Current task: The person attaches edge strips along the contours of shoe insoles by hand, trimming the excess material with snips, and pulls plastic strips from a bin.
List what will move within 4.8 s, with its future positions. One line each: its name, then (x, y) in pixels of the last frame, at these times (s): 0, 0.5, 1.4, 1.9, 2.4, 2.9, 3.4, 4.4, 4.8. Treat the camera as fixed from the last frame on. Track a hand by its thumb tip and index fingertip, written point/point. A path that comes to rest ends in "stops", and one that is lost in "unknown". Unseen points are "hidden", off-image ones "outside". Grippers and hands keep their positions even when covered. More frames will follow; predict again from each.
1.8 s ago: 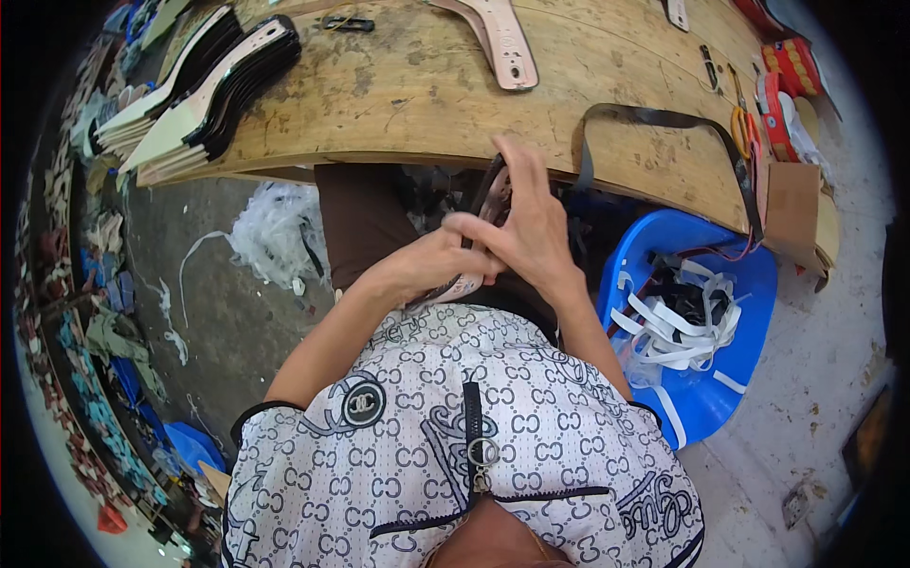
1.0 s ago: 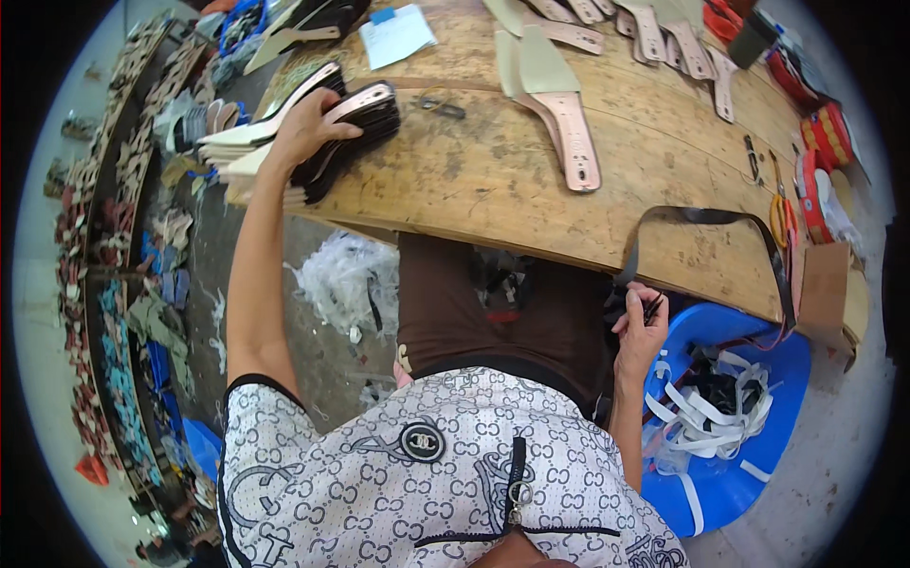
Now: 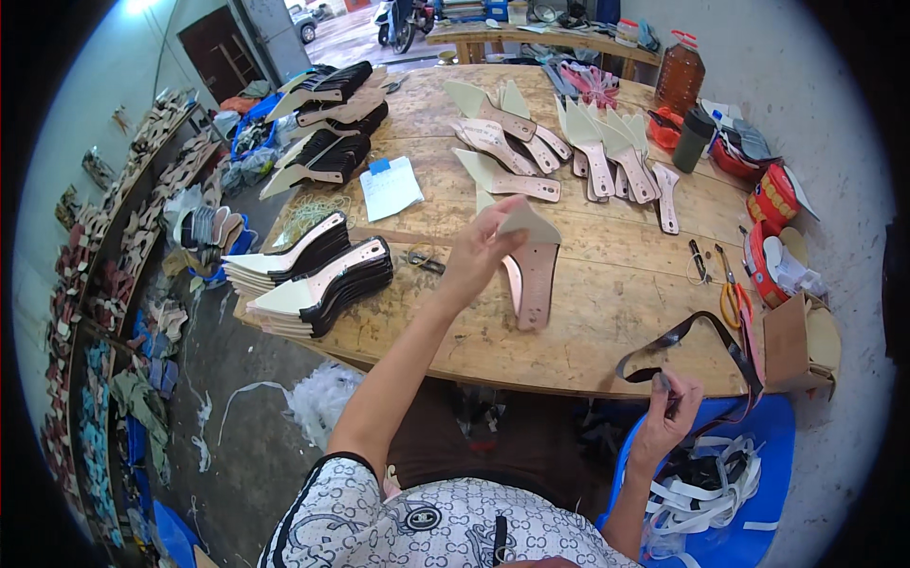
pink and cream pointed insole: (535, 253) (455, 335) (446, 362) (509, 398) (504, 377) (497, 408) (525, 383) (528, 431) (507, 448)
black edge strip: (697, 317) (652, 377) (608, 344) (584, 404) (589, 383) (679, 378) (603, 363) (604, 368) (595, 367)
small black thread snips: (671, 402) (600, 387) (573, 311) (559, 392) (542, 374) (559, 384) (578, 394) (573, 418) (608, 386)
left hand: (521, 248)/(522, 230) (429, 332)/(429, 323) (417, 328)/(428, 320) (491, 363)/(498, 361) (497, 346)/(497, 341) (487, 444)/(519, 387) (540, 401)/(541, 394) (547, 450)/(547, 423) (522, 470)/(536, 423)
right hand: (661, 383)/(667, 374) (578, 373)/(575, 369) (537, 298)/(541, 289) (540, 377)/(541, 375) (535, 370)/(539, 378) (583, 369)/(580, 365) (567, 375)/(553, 386) (598, 382)/(561, 380) (584, 375)/(565, 388)

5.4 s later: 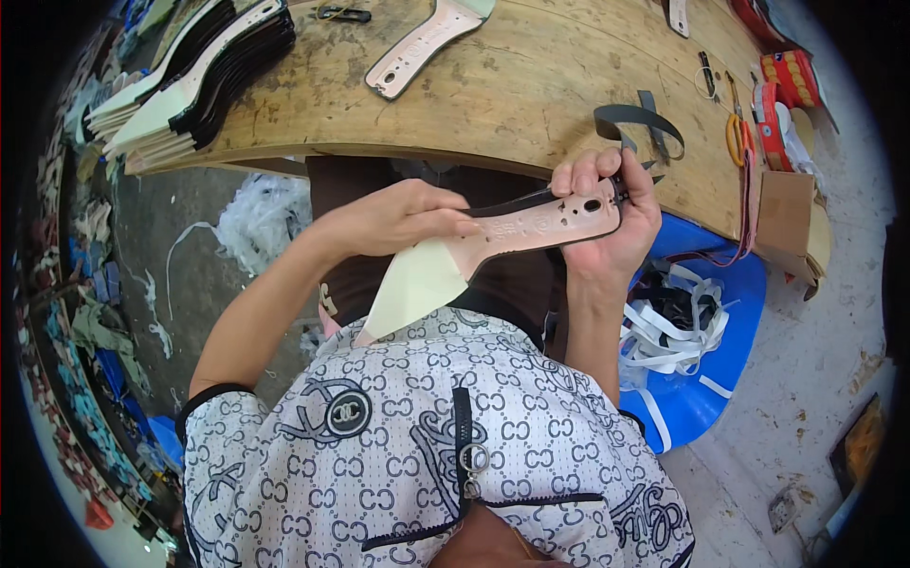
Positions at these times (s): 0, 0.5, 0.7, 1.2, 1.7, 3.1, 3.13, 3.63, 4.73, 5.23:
pink and cream pointed insole: (469, 247) (438, 221) (408, 238) (422, 148) (497, 197) (555, 200) (552, 196) (590, 204) (496, 208) (531, 231)
black edge strip: (609, 125) (603, 108) (614, 140) (615, 217) (634, 119) (564, 164) (561, 161) (619, 169) (588, 124) (595, 138)
small black thread snips: (620, 186) (619, 145) (642, 176) (613, 257) (639, 162) (635, 205) (634, 205) (682, 188) (584, 219) (584, 216)
left hand: (475, 225)/(469, 230) (517, 267)/(521, 170) (494, 288)/(517, 194) (534, 156)/(527, 69) (535, 59)/(534, 48) (500, 261)/(529, 188) (499, 252)/(524, 183) (608, 296)/(591, 188) (479, 286)/(523, 170) (535, 252)/(526, 209)
right hand: (641, 157)/(613, 172) (587, 105)/(546, 108) (611, 142)/(581, 147) (588, 196)/(567, 178) (628, 110)/(601, 94) (609, 180)/(586, 177) (608, 184)/(587, 175) (646, 159)/(632, 142) (574, 172)/(554, 170) (577, 202)/(565, 178)

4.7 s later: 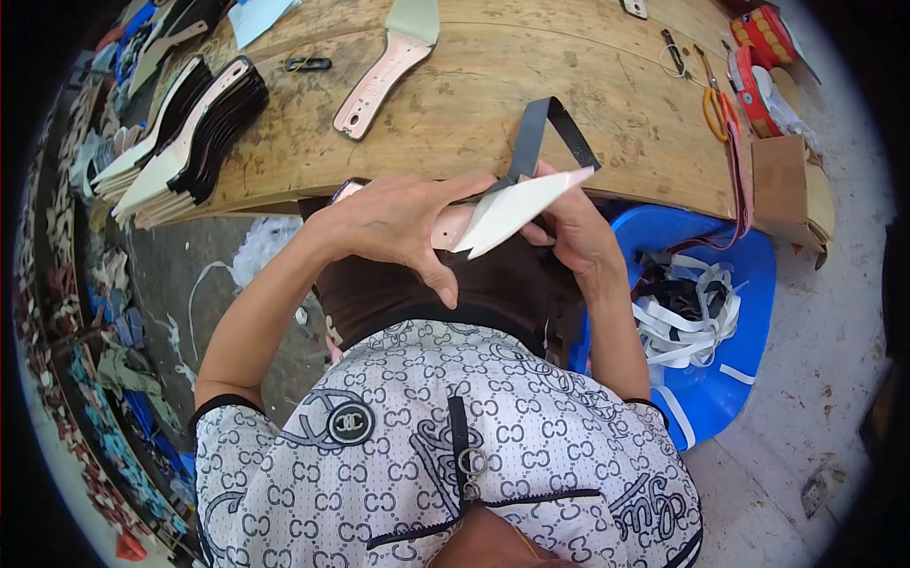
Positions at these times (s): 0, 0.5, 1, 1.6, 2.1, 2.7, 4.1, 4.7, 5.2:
pink and cream pointed insole: (458, 227) (487, 245) (461, 275) (408, 167) (454, 142) (406, 117) (408, 296) (177, 137) (92, 189)
black edge strip: (533, 128) (536, 142) (443, 247) (442, 165) (498, 134) (437, 107) (426, 191) (226, 96) (109, 175)
small black thread snips: (547, 223) (546, 220) (544, 217) (492, 158) (529, 153) (528, 184) (499, 191) (603, 106) (607, 110)
left hand: (450, 303)/(482, 186) (502, 263)/(494, 222) (441, 305)/(442, 312) (405, 137)/(412, 142) (437, 100)/(441, 103) (287, 81)/(267, 67) (440, 254)/(468, 267) (224, 110)/(206, 89) outside
right hand: (528, 179)/(511, 180) (535, 207)/(524, 186) (501, 208)/(492, 208) (466, 160)/(460, 158) (502, 137)/(491, 156) (505, 183)/(499, 207) (472, 178)/(468, 197) (584, 92)/(571, 96) (588, 96)/(573, 98)

